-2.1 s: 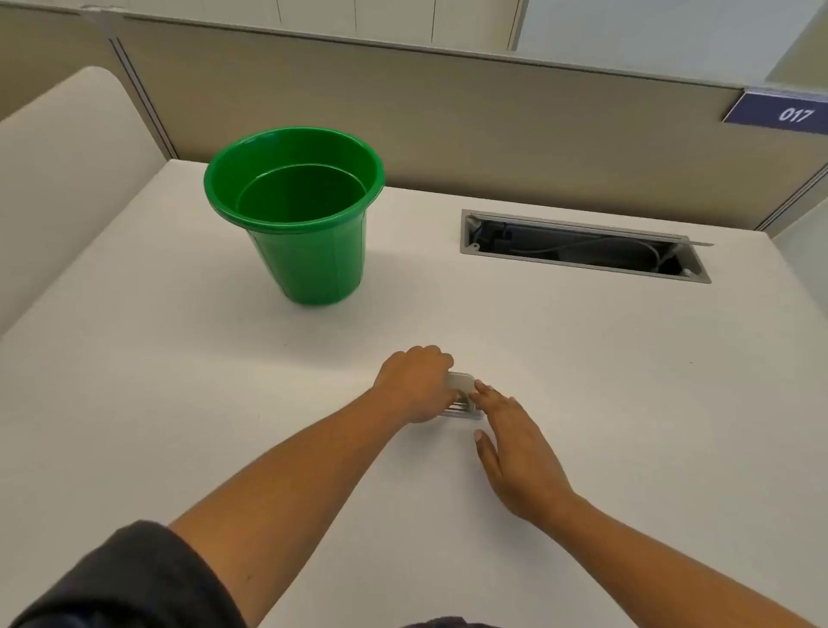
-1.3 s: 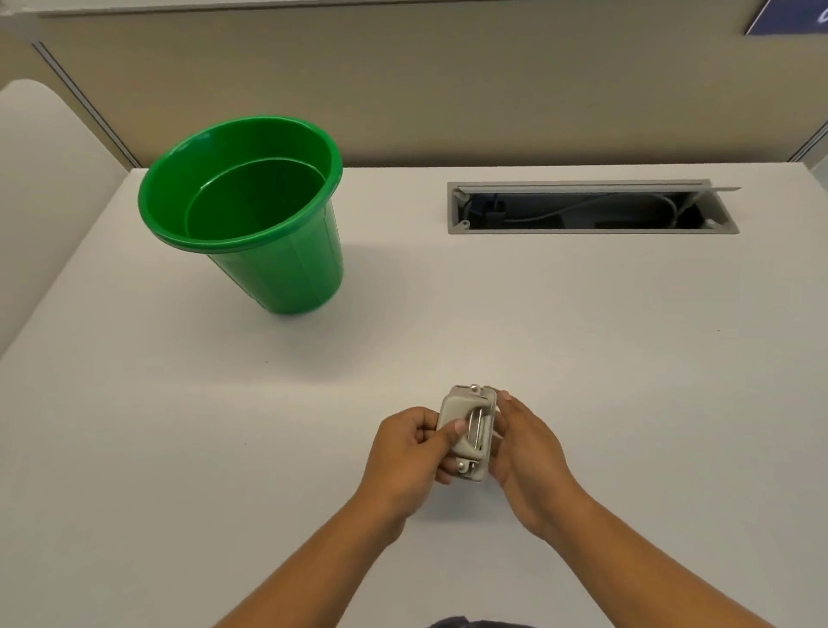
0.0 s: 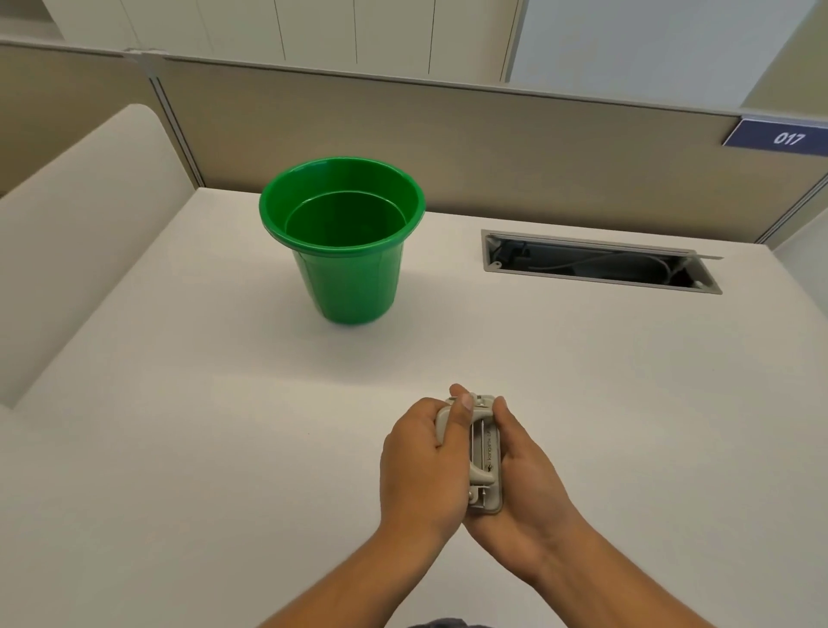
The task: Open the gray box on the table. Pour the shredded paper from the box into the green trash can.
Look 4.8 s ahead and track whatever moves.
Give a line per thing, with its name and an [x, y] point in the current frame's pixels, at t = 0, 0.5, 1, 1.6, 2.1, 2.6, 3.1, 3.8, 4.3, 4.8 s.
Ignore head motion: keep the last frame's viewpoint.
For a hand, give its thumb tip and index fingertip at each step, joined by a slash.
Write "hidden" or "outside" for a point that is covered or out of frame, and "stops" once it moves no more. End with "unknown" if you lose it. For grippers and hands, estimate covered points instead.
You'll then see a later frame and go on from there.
gray box-shaped hole punch: [477, 453] [496, 424] [493, 428] [482, 418] [481, 429] [477, 423] [442, 417] [433, 414] [411, 395] [349, 287]
clear plastic tray: hidden hidden hidden hidden hidden [508, 429] [494, 425] [494, 423] [490, 404] [446, 246]
pile of shredded white paper: hidden hidden hidden hidden hidden hidden [482, 418] [484, 416] [481, 395] [440, 243]
left hand: [465, 387]/[465, 434] [485, 363]/[487, 408] [478, 366]/[486, 404] [462, 358]/[469, 400] [460, 365]/[471, 402] [453, 367]/[478, 380] [419, 366]/[460, 365] [409, 371]/[448, 372] [382, 360]/[428, 371] [328, 263]/[356, 257]
right hand: [493, 401]/[452, 392] [509, 375]/[464, 370] [500, 377]/[462, 375] [497, 473]/[448, 423] [494, 390]/[439, 396] [509, 379]/[459, 383] [510, 377]/[456, 375] [501, 377]/[452, 375] [500, 357]/[451, 351] [459, 200]/[409, 199]

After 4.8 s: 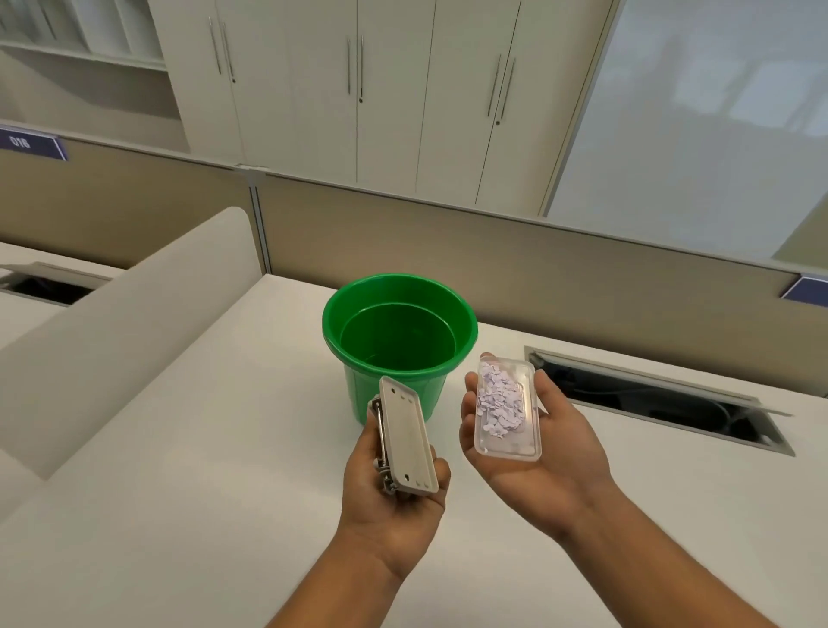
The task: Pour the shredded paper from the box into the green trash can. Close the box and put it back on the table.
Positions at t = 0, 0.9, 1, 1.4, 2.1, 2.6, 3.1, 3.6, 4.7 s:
gray box-shaped hole punch: [404, 436] [366, 423] [370, 423] [385, 428] [383, 432] [379, 434] [380, 427] [452, 491] outside
clear plastic tray: [507, 409] [393, 310] [417, 316] [406, 324] [406, 308] [400, 308] [435, 282] [519, 448] hidden
pile of shredded white paper: [499, 400] [379, 368] [379, 368] [379, 368] [379, 368] [379, 368] [379, 368] hidden hidden
left hand: [385, 405]/[416, 409] [345, 392]/[376, 392] [347, 391]/[380, 393] [353, 392]/[396, 399] [352, 400]/[390, 399] [354, 402]/[385, 403] [355, 394]/[380, 395] [414, 436]/[459, 441] [548, 562]/[571, 607]
right hand: [524, 366]/[474, 356] [384, 307]/[391, 307] [392, 291]/[396, 301] [390, 328]/[401, 308] [398, 289]/[400, 290] [385, 335]/[384, 292] [443, 250]/[423, 274] [543, 409]/[488, 413] [573, 586]/[530, 581]

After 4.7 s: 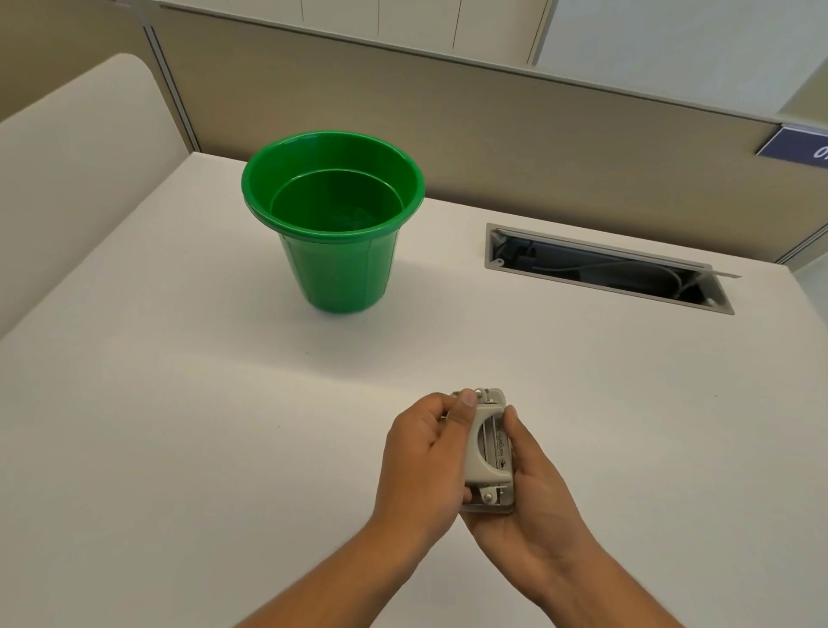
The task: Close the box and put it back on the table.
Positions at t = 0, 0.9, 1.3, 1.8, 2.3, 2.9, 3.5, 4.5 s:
gray box-shaped hole punch: [485, 451] [487, 458] [489, 474] [485, 461] [458, 471] [476, 463] [471, 477] [467, 467]
left hand: [472, 386]/[491, 421] [467, 409]/[476, 418] [476, 427]/[482, 419] [471, 415]/[476, 434] [445, 441]/[444, 462] [431, 428]/[443, 437] [428, 446]/[437, 451] [444, 441]/[432, 441]
right hand: [498, 407]/[459, 407] [505, 411]/[461, 409] [509, 439]/[490, 445] [513, 437]/[493, 438] [514, 455]/[491, 452] [525, 452]/[502, 457] [519, 468]/[509, 482] [498, 456]/[488, 459]

